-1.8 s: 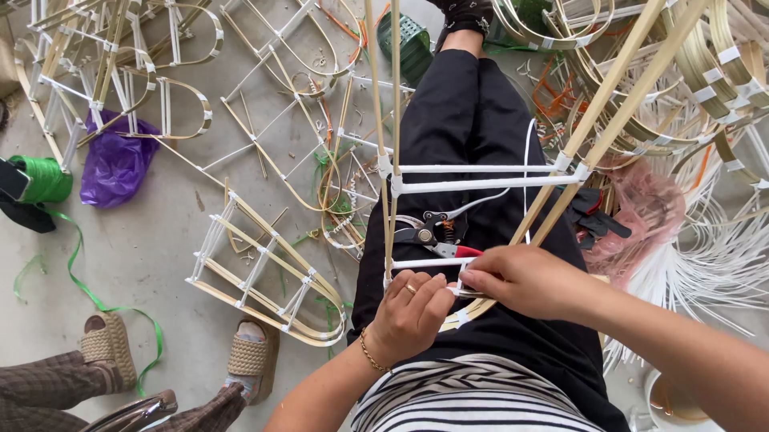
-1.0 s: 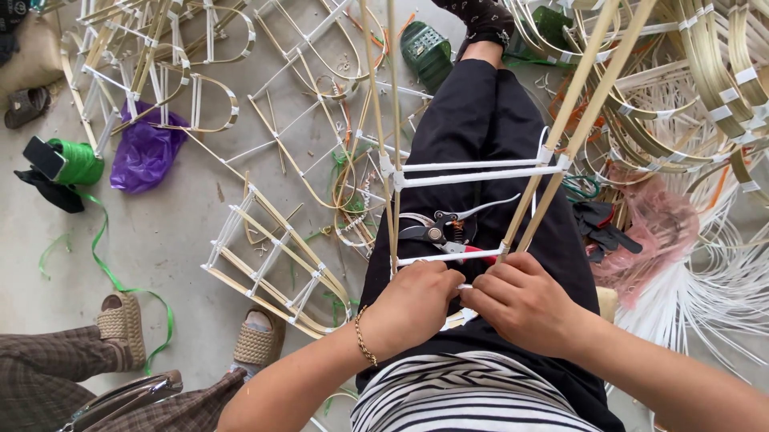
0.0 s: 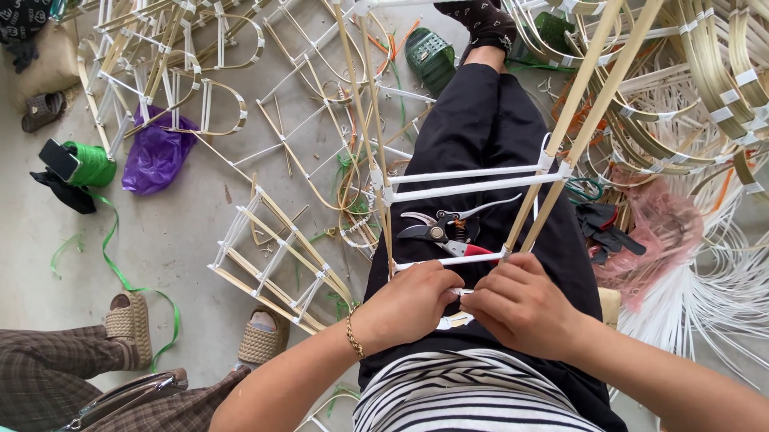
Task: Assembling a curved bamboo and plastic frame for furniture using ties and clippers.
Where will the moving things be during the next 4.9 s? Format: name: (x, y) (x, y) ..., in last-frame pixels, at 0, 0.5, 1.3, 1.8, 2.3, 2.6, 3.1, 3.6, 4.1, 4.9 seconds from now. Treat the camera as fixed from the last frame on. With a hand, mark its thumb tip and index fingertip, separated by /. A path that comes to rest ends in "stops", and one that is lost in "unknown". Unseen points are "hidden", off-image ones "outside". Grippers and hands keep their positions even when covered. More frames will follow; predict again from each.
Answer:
U-shaped bamboo frame with white crossbars: (471, 184) (464, 186) (453, 182) (442, 170) (465, 185) (492, 219) (476, 209) (471, 213) stops
white plastic binding strip: (535, 210) (529, 215) (546, 221) (523, 239) (534, 241) (473, 294) (511, 260) (499, 258) stops
short bamboo crosspiece: (463, 292) (457, 296) (458, 288) (464, 280) (481, 305) (481, 315) hidden hidden hidden hidden
left hand: (454, 295)/(457, 287) (447, 291)/(454, 295) (446, 285)/(449, 293) (446, 278)/(450, 282) (451, 299)/(451, 303) (463, 316)/(460, 322) (456, 310)/(459, 307) (462, 298)/(460, 306) stops
right hand: (468, 311)/(468, 300) (465, 315)/(466, 309) (476, 292)/(480, 283) (465, 316)/(469, 310) (475, 291)/(477, 285) (479, 292)/(471, 284) (466, 317)/(467, 302) (472, 321)/(470, 312) (474, 309)/(474, 296) (473, 318)/(471, 303)

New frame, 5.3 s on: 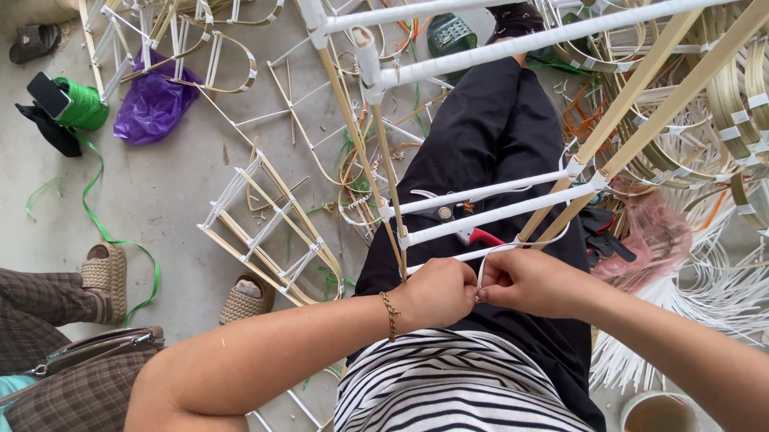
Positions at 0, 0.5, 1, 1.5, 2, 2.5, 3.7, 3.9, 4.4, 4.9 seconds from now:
U-shaped bamboo frame with white crossbars: (493, 204) (482, 191) (466, 160) (474, 138) (493, 158) (495, 173) (514, 164) (518, 172) (533, 175) (504, 161)
white plastic binding strip: (523, 245) (524, 238) (542, 215) (559, 242) (597, 225) (598, 239) (598, 260) (602, 251) (628, 235) (611, 246)
short bamboo crosspiece: hidden hidden (471, 270) (496, 262) (485, 284) (478, 307) (510, 303) (515, 317) (524, 328) (496, 286)
left hand: (473, 290)/(471, 294) (470, 288)/(469, 290) (469, 270)/(466, 272) (475, 266)/(471, 259) (456, 278)/(445, 267) (441, 293)/(435, 290) (482, 298)/(490, 286) (495, 313)/(500, 296) (492, 318)/(479, 310) (486, 290)/(468, 285)
right hand: (481, 298)/(493, 292) (484, 292)/(484, 284) (487, 280)/(488, 271) (508, 306)/(480, 264) (480, 234)/(457, 239) (470, 280)/(479, 280) (488, 305)/(483, 302) (503, 290)/(498, 284) (505, 288)/(506, 287) (508, 306)/(520, 300)

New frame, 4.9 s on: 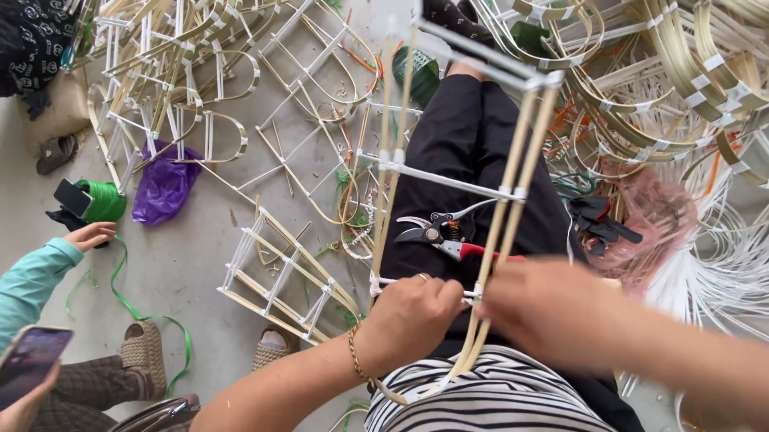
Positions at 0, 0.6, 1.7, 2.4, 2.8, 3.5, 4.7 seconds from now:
U-shaped bamboo frame with white crossbars: (454, 184) (450, 183) (444, 181) (448, 179) (425, 181) (437, 172) (419, 175)
white plastic binding strip: (568, 246) (571, 270) (562, 275) (553, 246) (523, 266) (556, 222) (560, 246)
short bamboo crosspiece: (471, 302) (489, 302) (490, 306) (488, 327) (484, 317) (488, 327) (480, 330)
left hand: (462, 308)/(445, 307) (458, 308)/(446, 310) (467, 313)/(457, 309) (464, 330)/(462, 325) (465, 322)/(466, 314) (480, 338)/(465, 331) (474, 336)/(458, 334)
right hand: (484, 321)/(496, 313) (498, 360)/(487, 353) (504, 372)/(490, 350) (494, 331)/(486, 320) (493, 377)/(485, 371) (498, 327)/(488, 314) (501, 351)/(495, 341)

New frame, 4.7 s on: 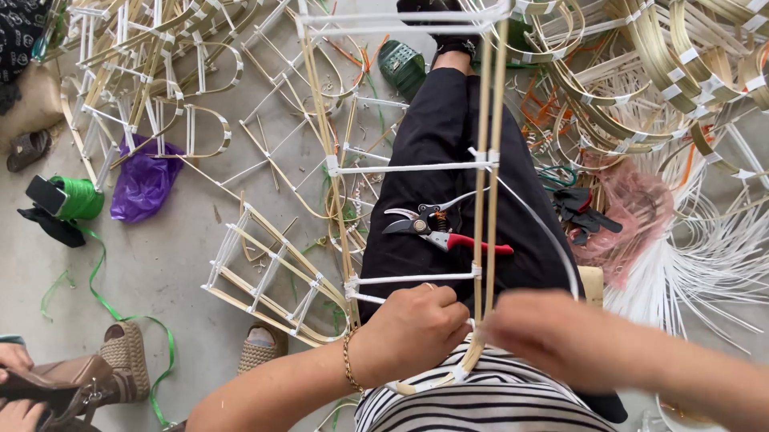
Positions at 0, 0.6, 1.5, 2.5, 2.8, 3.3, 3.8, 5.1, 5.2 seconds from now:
U-shaped bamboo frame with white crossbars: (413, 168) (398, 175) (391, 174) (375, 186) (395, 172) (418, 189) (423, 177) (553, 234) (561, 242)
white plastic binding strip: (553, 240) (538, 266) (566, 219) (558, 227) (534, 206) (446, 188) (413, 179) (420, 185) (411, 178)
short bamboo crosspiece: (473, 324) (477, 310) (481, 316) (471, 302) (473, 318) (472, 277) (463, 253) (455, 235) (455, 239)
left hand: (467, 330)/(451, 328) (469, 320)/(467, 310) (475, 326)/(461, 322) (465, 312)/(459, 306) (471, 327)/(464, 321) (466, 285)/(469, 279) (457, 263)/(460, 256) (439, 241)/(453, 239) (440, 239)/(454, 241)
right hand: (494, 345)/(487, 334) (493, 376)/(503, 372) (486, 295)/(497, 289) (484, 350)/(497, 339) (489, 293)/(491, 283) (514, 248)/(507, 228) (484, 294)/(480, 257) (463, 294)/(434, 256) (459, 273)/(434, 230)

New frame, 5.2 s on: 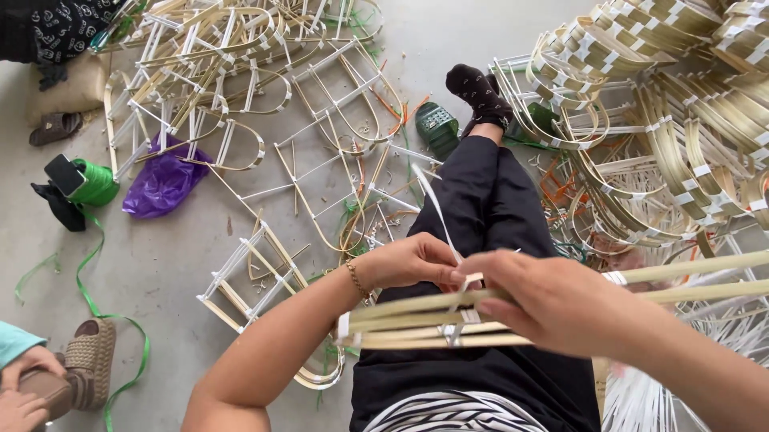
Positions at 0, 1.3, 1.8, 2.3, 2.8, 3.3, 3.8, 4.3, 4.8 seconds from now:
U-shaped bamboo frame with white crossbars: (577, 298) (512, 317) (540, 289) (509, 253) (511, 256) (507, 248) stops
white plastic binding strip: (439, 216) (452, 227) (461, 216) (456, 208) (461, 209) (452, 210) (451, 209) stops
left hand: (459, 277)/(470, 282) (447, 297)/(453, 303) (448, 284)/(453, 288) (442, 292)/(445, 289) (439, 291)/(441, 289) (439, 287)/(440, 286) (438, 287)/(439, 285) (439, 282)/(440, 280) (442, 281)/(441, 281)
right hand: (480, 312)/(459, 267) (458, 301)/(463, 313) (466, 306)/(460, 293) (456, 314)/(457, 296) (451, 311)/(454, 292) (451, 307)/(454, 289) (449, 303)/(451, 292) (450, 302)/(452, 281) (452, 303)/(449, 282)

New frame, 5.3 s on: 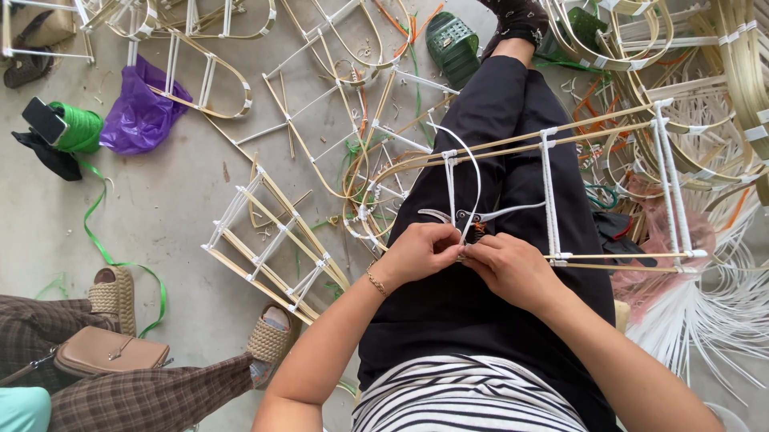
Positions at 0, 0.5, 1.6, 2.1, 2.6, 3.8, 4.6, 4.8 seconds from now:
U-shaped bamboo frame with white crossbars: (531, 199) (536, 205) (556, 185) (596, 193) (579, 218) (618, 230) (567, 208) (558, 207)
red-handled pruning shears: (469, 228) (469, 228) (520, 270) (635, 357) hidden hidden hidden hidden
white plastic binding strip: (477, 173) (462, 175) (468, 80) (453, 83) (451, 99) (475, 105) (498, 102) (493, 112)
left hand: (459, 249)/(458, 245) (461, 247)/(457, 244) (457, 155)/(450, 152) (455, 136)/(445, 147) (445, 154)/(434, 159) (467, 160)/(457, 169) (485, 170)/(475, 174) (483, 176)/(474, 182)
right hand: (466, 265)/(465, 252) (473, 272)/(471, 234) (544, 298)/(532, 246) (615, 358)/(644, 351) outside (750, 246)/(723, 233) (492, 213)/(501, 222) (489, 219)/(507, 225)

